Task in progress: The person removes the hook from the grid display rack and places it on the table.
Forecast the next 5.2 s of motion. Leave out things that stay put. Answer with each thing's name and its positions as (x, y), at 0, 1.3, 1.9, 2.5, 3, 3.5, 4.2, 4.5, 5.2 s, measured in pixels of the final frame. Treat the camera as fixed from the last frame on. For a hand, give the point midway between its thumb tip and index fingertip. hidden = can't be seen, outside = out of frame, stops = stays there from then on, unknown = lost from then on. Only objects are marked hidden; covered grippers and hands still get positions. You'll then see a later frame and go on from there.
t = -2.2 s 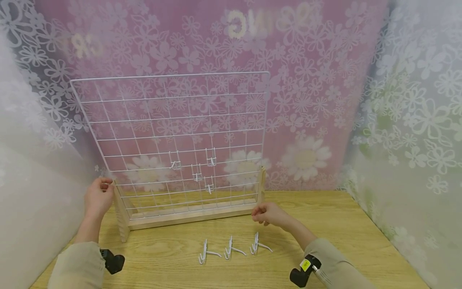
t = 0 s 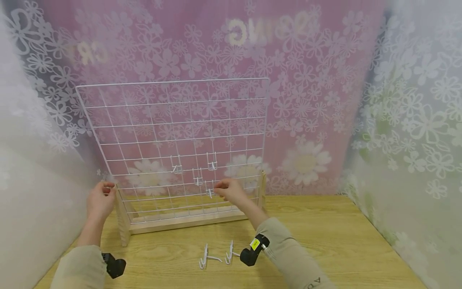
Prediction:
white metal hook: (210, 191) (210, 190) (211, 188) (213, 187) (213, 190) (221, 197) (235, 207) (239, 211) (256, 224)
right hand: (218, 188) (212, 191) (215, 190) (218, 188) (218, 195) (229, 201) (243, 211) (248, 215) (266, 227)

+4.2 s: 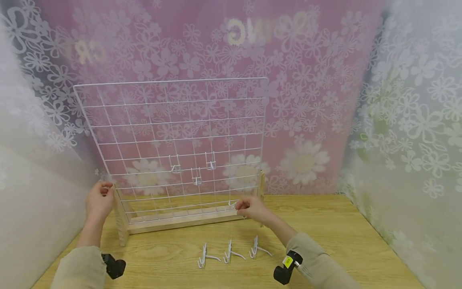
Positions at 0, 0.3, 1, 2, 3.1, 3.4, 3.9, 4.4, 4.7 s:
white metal hook: (233, 206) (238, 211) (254, 224) (274, 238) (277, 243) stops
right hand: (242, 211) (247, 214) (265, 227) (285, 240) (286, 245) (286, 245) (287, 231) (279, 216) (273, 207)

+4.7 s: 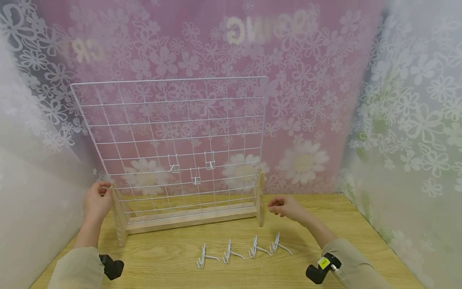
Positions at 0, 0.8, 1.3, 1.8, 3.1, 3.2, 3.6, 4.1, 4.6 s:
white metal hook: (209, 163) (209, 163) (209, 163) (209, 163) (209, 164) (209, 164) (209, 162) (212, 161) (218, 168)
right hand: (273, 207) (257, 190) (246, 178) (234, 164) (212, 163) (212, 163) (212, 162) (216, 162) (223, 169)

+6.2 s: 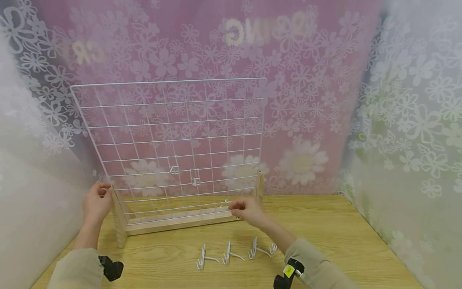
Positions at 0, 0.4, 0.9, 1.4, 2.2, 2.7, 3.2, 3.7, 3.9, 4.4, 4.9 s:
white metal hook: (228, 206) (227, 218) (224, 230) (219, 247) (211, 271) (207, 277) stops
right hand: (235, 210) (236, 222) (234, 232) (229, 250) (220, 272) (217, 279) (217, 278) (218, 279) (219, 278) (219, 260) (219, 237)

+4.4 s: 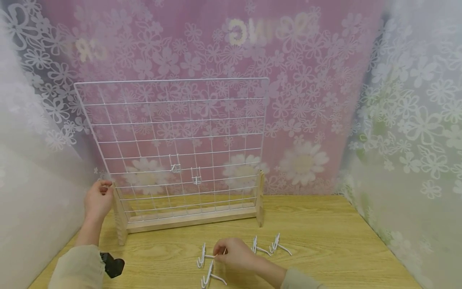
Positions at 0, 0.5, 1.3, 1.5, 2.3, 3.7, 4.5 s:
right hand: (219, 258) (219, 235) (217, 211) (216, 206) (212, 184) (197, 178) (197, 179)

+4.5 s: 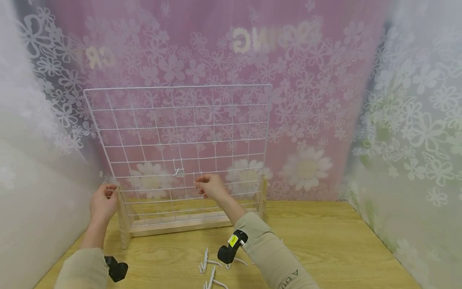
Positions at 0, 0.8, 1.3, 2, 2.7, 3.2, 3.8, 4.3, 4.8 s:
white metal hook: (199, 184) (200, 180) (205, 186) (211, 192) (221, 204) (228, 211) (233, 220) (237, 229) (239, 241)
right hand: (200, 183) (203, 180) (209, 186) (220, 197) (231, 207) (236, 215) (243, 223) (246, 231) (249, 243)

